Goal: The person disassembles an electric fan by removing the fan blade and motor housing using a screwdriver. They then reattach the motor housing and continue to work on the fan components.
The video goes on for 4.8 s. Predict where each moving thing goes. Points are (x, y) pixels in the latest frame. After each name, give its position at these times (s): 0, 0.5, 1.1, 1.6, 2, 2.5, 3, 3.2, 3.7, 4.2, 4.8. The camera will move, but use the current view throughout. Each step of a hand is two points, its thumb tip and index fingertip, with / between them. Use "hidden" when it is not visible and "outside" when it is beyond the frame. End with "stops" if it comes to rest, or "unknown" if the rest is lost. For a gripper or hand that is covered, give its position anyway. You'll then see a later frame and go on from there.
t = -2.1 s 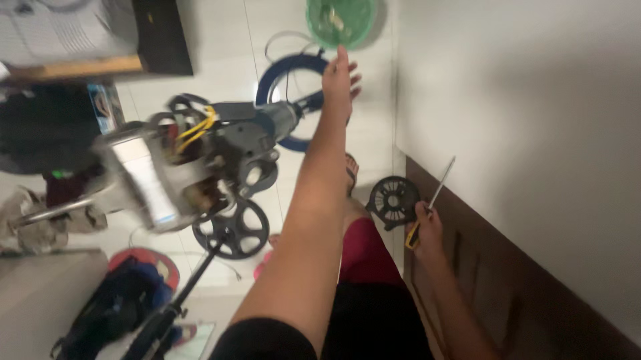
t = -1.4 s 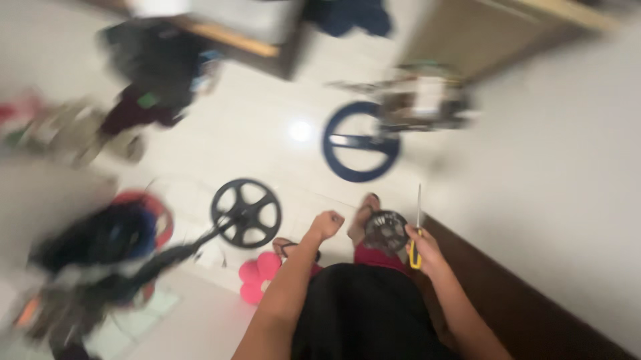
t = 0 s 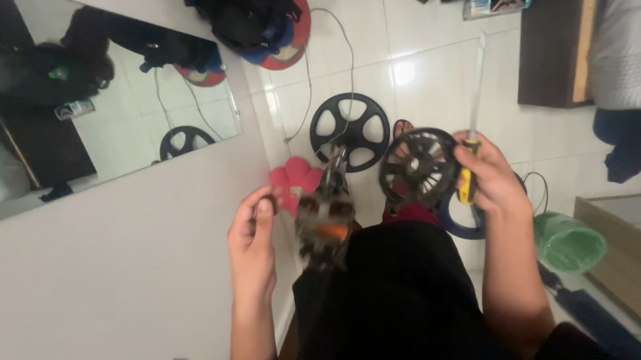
yellow and black screwdriver: (471, 148) (408, 54) (361, 53) (424, 55) (438, 60) (446, 66) (450, 63) (448, 66) (455, 64) (469, 68) (477, 72)
round black vented motor cover: (420, 168) (350, 95) (296, 82) (366, 81) (382, 83) (388, 88) (393, 83) (390, 87) (397, 83) (409, 87) (417, 92)
left hand: (264, 201)/(272, 187) (242, 184)/(251, 158) (249, 183)/(232, 172) (328, 194)/(324, 183) (336, 197)/(332, 192) (326, 198)/(325, 193) (325, 196)/(327, 189) (326, 199)/(329, 192) (323, 200)/(319, 195) (316, 183)/(315, 179) (303, 178)/(311, 187)
right hand: (459, 148)/(454, 140) (392, 58)/(384, 60) (336, 56)/(331, 56) (405, 53)/(404, 57) (422, 58)/(420, 61) (430, 64)/(426, 67) (435, 60)/(430, 65) (434, 65)/(430, 68) (441, 62)/(437, 66) (453, 68)/(448, 69) (464, 72)/(458, 74)

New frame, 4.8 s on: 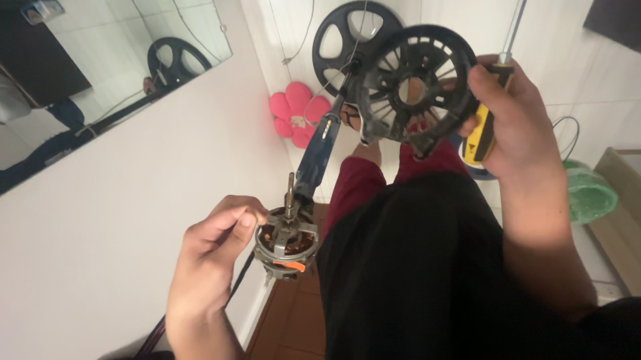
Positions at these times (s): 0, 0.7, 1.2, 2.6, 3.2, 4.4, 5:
yellow and black screwdriver: (500, 74) (498, 234) (441, 283) (471, 275) (416, 241) (348, 179) (348, 184)
round black vented motor cover: (415, 88) (431, 207) (428, 261) (450, 260) (383, 240) (278, 326) (279, 313)
left hand: (256, 217)/(266, 222) (246, 320)/(259, 315) (404, 312)/(400, 316) (454, 255)/(457, 237) (368, 219)/(374, 213) (249, 274)/(241, 257) (254, 260)/(234, 239)
right hand: (480, 74)/(475, 67) (485, 227)/(486, 215) (447, 275)/(440, 272) (471, 264)/(467, 266) (398, 245)/(402, 234) (332, 188)/(327, 183) (329, 203)/(323, 184)

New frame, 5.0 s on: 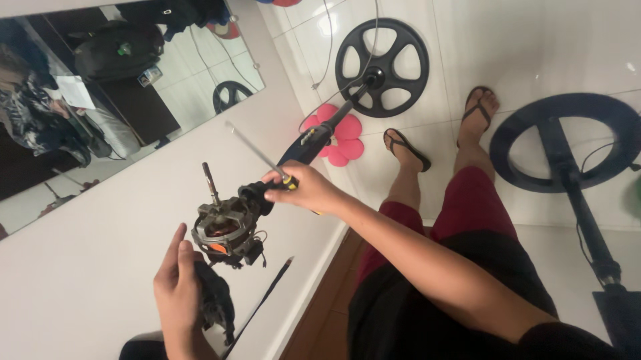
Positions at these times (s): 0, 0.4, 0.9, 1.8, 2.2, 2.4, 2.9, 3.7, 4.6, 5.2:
yellow and black screwdriver: (288, 181) (287, 194) (342, 224) (313, 312) outside outside (357, 291) (368, 269) (378, 271) (369, 271)
round black vented motor cover: (212, 298) (210, 297) (214, 302) (260, 275) (277, 271) (281, 260) (200, 260) (195, 257) (197, 253) (187, 259)
left hand: (187, 244)/(181, 227) (166, 254)/(173, 239) (158, 265)/(199, 237) (227, 250)/(251, 236) (246, 247)/(273, 237) (248, 241)/(271, 226) (187, 256)/(176, 245) (193, 252)/(168, 251) (195, 248)/(171, 246) (186, 255)/(166, 255)
right hand: (265, 198)/(264, 181) (268, 215)/(268, 185) (330, 229)/(325, 190) (300, 314)/(300, 276) outside outside (347, 291)/(347, 268) (359, 266)/(359, 249) (372, 266)/(371, 254) (363, 269)/(363, 255)

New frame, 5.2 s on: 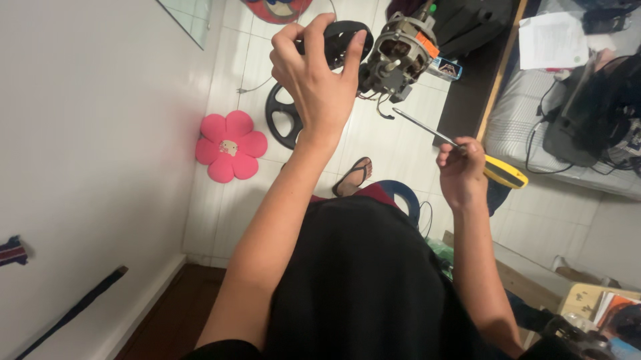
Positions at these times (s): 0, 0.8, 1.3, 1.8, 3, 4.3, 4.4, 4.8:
yellow and black screwdriver: (467, 152) (467, 145) (482, 145) (449, 114) (430, 101) (456, 108) (449, 107) (442, 111)
round black vented motor cover: (338, 48) (323, 55) (318, 57) (318, 68) (300, 78) (306, 84) stops
left hand: (363, 38)/(331, 18) (347, 43)/(314, 25) (341, 46)/(306, 28) (338, 55)/(306, 40) (318, 63)/(285, 52) (322, 72)/(291, 60) stops
right hand: (473, 143)/(460, 142) (474, 138)/(462, 137) (492, 136)/(478, 137) (410, 122)/(436, 112) (404, 102)/(421, 88) (444, 94)/(444, 94) (435, 92)/(436, 98) (424, 98)/(429, 103)

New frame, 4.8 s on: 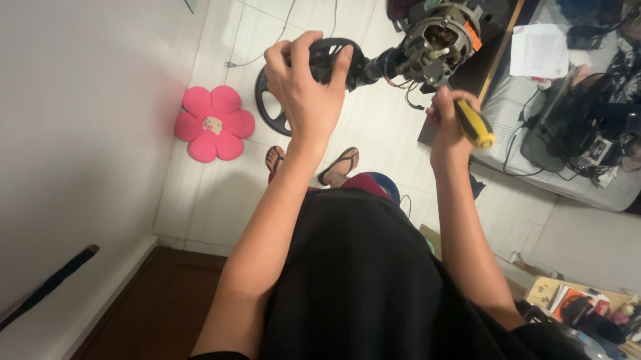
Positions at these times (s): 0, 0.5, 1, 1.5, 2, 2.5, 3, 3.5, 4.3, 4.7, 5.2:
yellow and black screwdriver: (461, 106) (484, 160) (505, 228) (462, 285) (424, 299) (401, 270) (394, 184) (448, 145) (531, 94) (515, 71) (539, 61)
round black vented motor cover: (330, 65) (367, 145) (399, 274) (406, 337) (381, 356) (358, 328) (358, 228) (395, 191) (525, 95) (525, 83) (563, 80)
left hand: (350, 53)/(319, 37) (363, 80)/(375, 103) (490, 269)/(463, 276) (459, 317)/(445, 327) (425, 319)/(411, 331) (405, 284)/(390, 301) (400, 208)/(385, 217) (439, 155)/(423, 155) (556, 54)/(537, 57) (575, 27)/(565, 37) (614, 31)/(609, 23)
right hand: (445, 92)/(448, 97) (496, 165)/(473, 150) (477, 209)/(505, 197) (442, 273)/(452, 256) (454, 329)/(449, 339) (403, 333)/(401, 325) (421, 239)/(414, 236) (459, 124)/(444, 121) (570, 86)/(497, 83) (536, 58)/(488, 66) (572, 70)/(517, 56)

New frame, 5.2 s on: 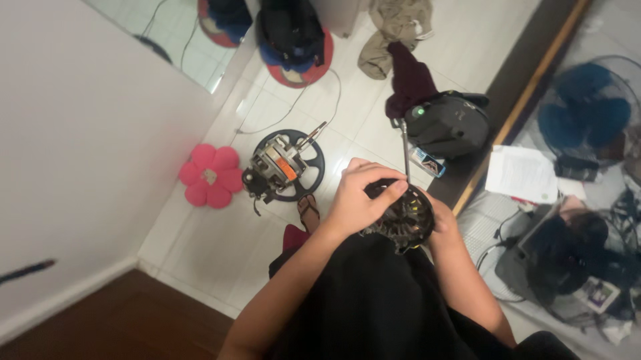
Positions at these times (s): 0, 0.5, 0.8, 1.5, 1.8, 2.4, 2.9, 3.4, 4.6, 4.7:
yellow and black screwdriver: (409, 190) (397, 116) (346, 111) (338, 118) (323, 131) (324, 132) (321, 155) (319, 153) (331, 147) (330, 149)
round black vented motor cover: (400, 214) (381, 127) (336, 124) (320, 131) (308, 142) (301, 142) (290, 164) (289, 161) (300, 148) (298, 149)
left hand: (403, 186)/(402, 178) (349, 161)/(338, 145) (278, 186)/(248, 169) (303, 185)/(262, 164) (301, 183)/(256, 161) (333, 179)/(281, 132) (321, 184)/(258, 144) (293, 186)/(232, 160) (325, 180)/(298, 131) (318, 176)/(297, 133)
right hand: (429, 205)/(397, 180) (402, 152)/(369, 109) (357, 155)/(319, 101) (352, 152)/(299, 113) (337, 172)/(294, 122) (329, 174)/(298, 107) (319, 189)/(324, 169) (318, 188)/(286, 151) (325, 173)/(310, 151) (326, 177)/(308, 151)

